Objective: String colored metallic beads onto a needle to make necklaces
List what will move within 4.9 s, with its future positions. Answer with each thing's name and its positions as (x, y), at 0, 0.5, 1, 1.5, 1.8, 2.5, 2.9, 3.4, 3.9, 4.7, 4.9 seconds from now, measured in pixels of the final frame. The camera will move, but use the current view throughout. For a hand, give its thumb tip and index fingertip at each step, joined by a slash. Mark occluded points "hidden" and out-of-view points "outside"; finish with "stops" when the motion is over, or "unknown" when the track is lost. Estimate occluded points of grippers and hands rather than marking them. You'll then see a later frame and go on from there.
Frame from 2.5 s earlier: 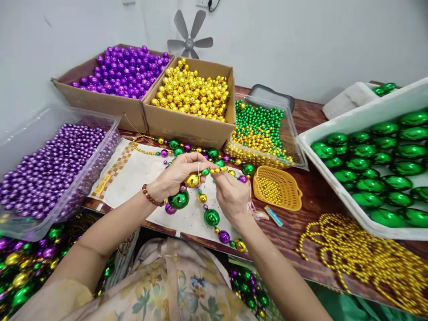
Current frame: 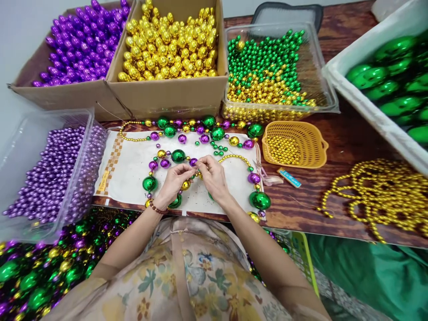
left hand: (198, 172)/(193, 173) (193, 163)/(188, 163) (200, 165)/(193, 165) (196, 164)/(189, 166) (194, 170)/(187, 168) (192, 163)/(189, 168) (192, 161)/(189, 166) (192, 161)/(189, 165) (189, 160)/(185, 165) (181, 155)/(176, 157) (183, 154)/(178, 158)
right hand: (199, 163)/(198, 168) (204, 163)/(203, 169) (190, 153)/(188, 158) (201, 164)/(198, 171) (199, 179)/(197, 184) (192, 166)/(191, 168) (197, 162)/(195, 162) (191, 165)/(190, 164) (213, 153)/(207, 151) (207, 169)/(209, 174) (204, 157)/(206, 164)

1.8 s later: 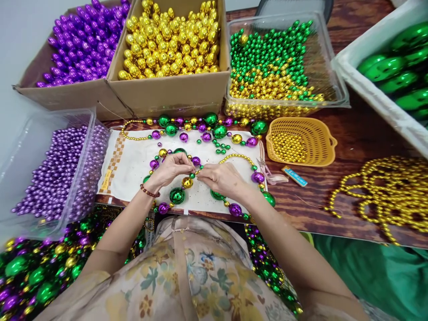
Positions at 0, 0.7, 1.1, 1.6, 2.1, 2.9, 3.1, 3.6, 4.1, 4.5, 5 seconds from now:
left hand: (195, 168)/(188, 167) (193, 162)/(190, 167) (192, 160)/(190, 165) (192, 160)/(190, 164) (190, 158)/(186, 164) (181, 154)/(176, 156) (184, 153)/(179, 156) (188, 158)/(184, 156) (184, 161)/(179, 162) (184, 166)/(177, 165) (180, 162)/(178, 166)
right hand: (200, 178)/(198, 183) (193, 165)/(192, 167) (198, 160)/(196, 161) (192, 164)/(191, 163) (214, 151)/(208, 149) (208, 168)/(211, 173) (205, 156)/(207, 162) (192, 148)/(192, 152) (187, 155)/(181, 155) (189, 168)/(188, 173) (184, 163)/(180, 166)

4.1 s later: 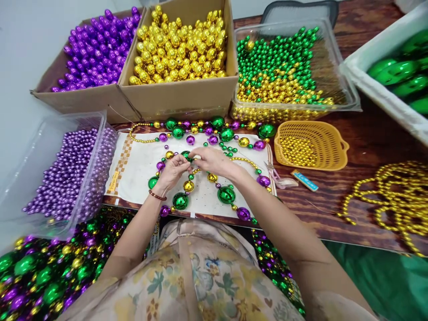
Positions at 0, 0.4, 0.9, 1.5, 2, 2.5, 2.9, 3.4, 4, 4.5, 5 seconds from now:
purple, green and gold bead necklace: (212, 182) (212, 183) (212, 183) (212, 182) (212, 183) (208, 183) (208, 183) (209, 183) (201, 180) (205, 182) (208, 182)
small pink scissors: (282, 180) (282, 180) (282, 180) (282, 180) (282, 180) (282, 180) (282, 180) (282, 180) (282, 180) (274, 174) (277, 172)
left hand: (191, 163)/(186, 165) (191, 169)/(185, 168) (187, 165)/(186, 169) (185, 162)/(182, 165) (181, 157)/(174, 163) (177, 155)/(172, 161) (178, 157)/(174, 163) (187, 164)/(182, 167) (186, 159)/(178, 161) (184, 159)/(177, 162) (182, 157)/(176, 161)
right hand: (194, 158)/(188, 158) (196, 171)/(195, 176) (191, 166)/(187, 169) (208, 160)/(207, 162) (217, 156)/(222, 158) (185, 175)/(185, 178) (195, 173)/(198, 178) (190, 160)/(193, 164) (296, 180)/(291, 181) (277, 180)/(280, 176) (271, 179)/(269, 168)

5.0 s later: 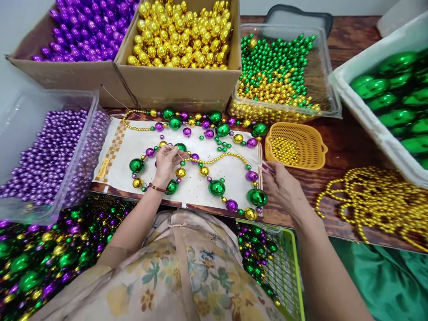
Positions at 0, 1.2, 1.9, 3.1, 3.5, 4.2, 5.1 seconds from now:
purple, green and gold bead necklace: (201, 175) (201, 175) (192, 174) (192, 174) (192, 174) (199, 177) (186, 181)
small pink scissors: (267, 167) (197, 157) (296, 203) (281, 193) stops
blue lighter: (287, 177) (287, 177) (287, 177) (292, 177) (307, 178) (207, 169) (167, 182)
left hand: (179, 146)/(172, 150) (183, 145)/(175, 149) (228, 172)/(216, 169) unknown
right hand: (261, 173)/(259, 163) (195, 159)/(194, 163) (296, 200)/(288, 193) (293, 180)/(291, 178) (300, 176)/(300, 170) (198, 170)/(196, 167) (160, 179)/(174, 187)

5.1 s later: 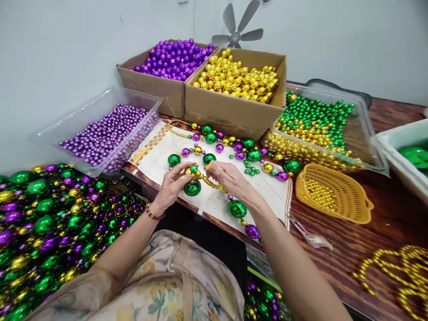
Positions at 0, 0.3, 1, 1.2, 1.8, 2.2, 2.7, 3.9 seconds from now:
blue lighter: (210, 168) (203, 165) hidden hidden hidden hidden hidden (217, 198)
left hand: (191, 174)/(194, 164) (189, 172)/(193, 161) (192, 175)/(195, 164) (192, 177)/(196, 166) (193, 181)/(196, 169) (192, 181)/(195, 169) (191, 183)/(195, 171) (205, 194)/(207, 184)
right hand: (206, 163)/(209, 179) (199, 157)/(206, 174) (201, 161)/(209, 173) (200, 164)/(211, 173) (201, 168)/(211, 175) (203, 167)/(213, 174) (199, 170)/(209, 177) (220, 187)/(208, 197)

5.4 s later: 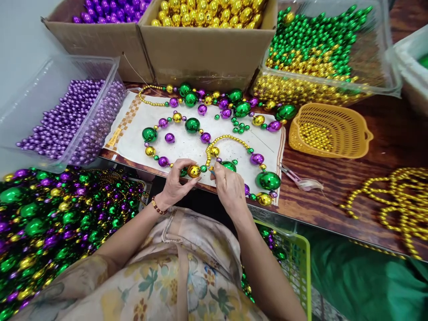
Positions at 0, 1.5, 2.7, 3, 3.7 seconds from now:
purple, green and gold bead necklace: (209, 159) (207, 159) (176, 153) (178, 155) (180, 156)
left hand: (199, 178)/(193, 164) (198, 178)/(196, 167) (144, 154)/(142, 137) (145, 153)/(144, 136) (149, 154)/(148, 138)
right hand: (216, 163)/(213, 181) (214, 162)/(215, 179) (148, 136)/(171, 147) (151, 140)/(170, 147) (150, 139)/(171, 142)

